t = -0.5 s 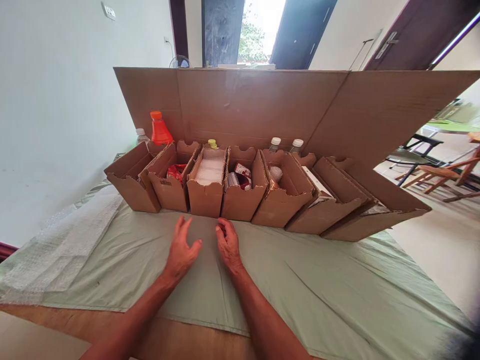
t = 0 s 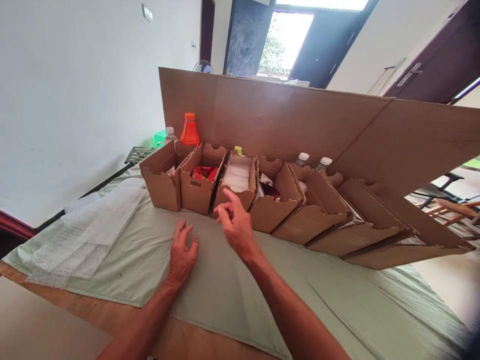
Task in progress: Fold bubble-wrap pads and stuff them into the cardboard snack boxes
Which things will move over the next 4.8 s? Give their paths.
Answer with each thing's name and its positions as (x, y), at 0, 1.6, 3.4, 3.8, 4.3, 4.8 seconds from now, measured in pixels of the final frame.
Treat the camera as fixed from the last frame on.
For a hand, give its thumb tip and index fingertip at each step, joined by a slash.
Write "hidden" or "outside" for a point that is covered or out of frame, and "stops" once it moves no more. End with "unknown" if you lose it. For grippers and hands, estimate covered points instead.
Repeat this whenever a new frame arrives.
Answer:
cardboard box with red snack packets: (203, 180) (265, 260) (285, 243) stops
bubble-wrap sheet: (101, 228) (101, 228) outside (254, 343) (268, 326) (264, 322)
right hand: (219, 210)/(220, 192) (300, 296)/(297, 275) (285, 351)/(267, 304) (305, 351)/(288, 336) (306, 339)/(299, 319) outside/(316, 346)

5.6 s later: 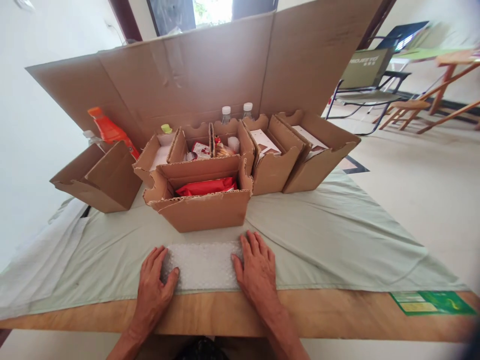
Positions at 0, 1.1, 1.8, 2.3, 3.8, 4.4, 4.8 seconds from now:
bubble-wrap sheet: (204, 265) (196, 289) (197, 306) (190, 281) (199, 270) (193, 264) (185, 287)
left hand: (173, 266)/(170, 251) (159, 273)/(159, 249) (167, 303)/(191, 296) (176, 305)/(185, 301) (182, 295)/(189, 280) (178, 278)/(181, 262) (179, 284)/(186, 275)
right hand: (237, 252)/(238, 237) (233, 287)/(234, 264) (212, 355)/(210, 334) (218, 325)/(214, 301) (214, 295)/(197, 290) (207, 279)/(193, 271) (196, 296)/(192, 283)

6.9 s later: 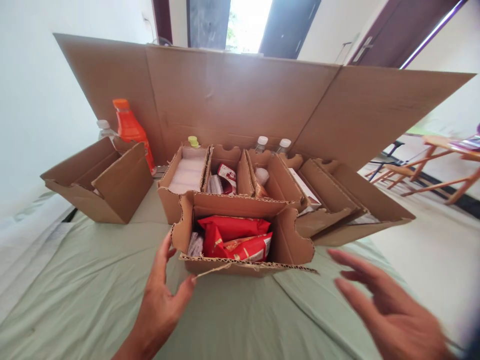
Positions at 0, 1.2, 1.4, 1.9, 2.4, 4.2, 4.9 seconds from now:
cardboard box with red snack packets: (239, 240) (180, 289) (164, 303) (114, 331) (133, 316) hidden (74, 300)
right hand: (336, 275)/(333, 252) (261, 352)/(259, 307) outside/(241, 314) outside/(201, 305) (203, 358)/(214, 300) unknown

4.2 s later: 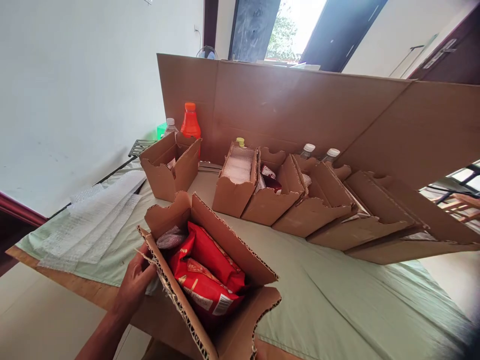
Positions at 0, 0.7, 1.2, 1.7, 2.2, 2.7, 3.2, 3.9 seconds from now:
cardboard box with red snack packets: hidden (171, 246) (164, 236) (179, 212) (196, 185) (202, 172) stops
cardboard box with red and white snack packets: (171, 166) (171, 166) (171, 166) (171, 166) (171, 166) (171, 166) (165, 165) (215, 272)

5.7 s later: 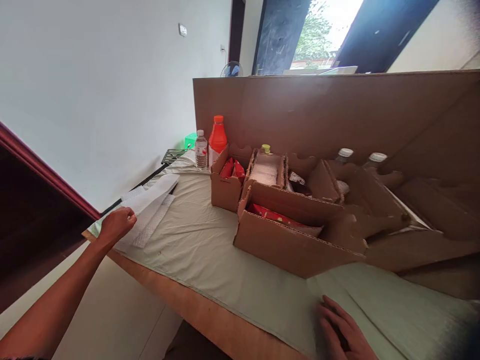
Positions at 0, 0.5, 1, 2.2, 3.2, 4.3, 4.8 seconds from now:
bubble-wrap sheet: (143, 202) (232, 305) outside (341, 339) (339, 348) outside outside
left hand: (134, 215)/(134, 219) outside unknown
right hand: (324, 318)/(316, 310) (238, 300)/(226, 289) (385, 342)/(363, 323) outside outside outside outside

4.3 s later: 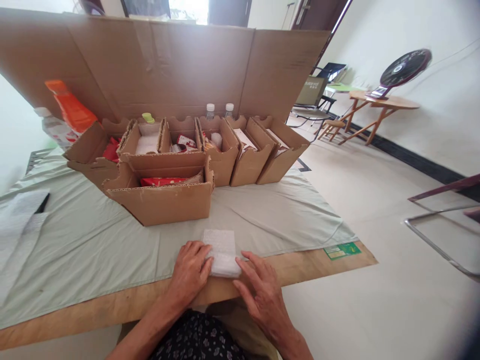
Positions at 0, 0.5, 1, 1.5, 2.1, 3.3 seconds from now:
bubble-wrap sheet: (221, 254) (214, 269) (197, 224) (164, 139) (144, 186) hidden
left hand: (209, 257)/(214, 250) (207, 268)/(206, 247) (171, 237)/(157, 207) (137, 217)/(146, 209) (139, 222)/(147, 212) (149, 205)/(143, 198)
right hand: (239, 277)/(233, 260) (230, 278)/(226, 275) unknown

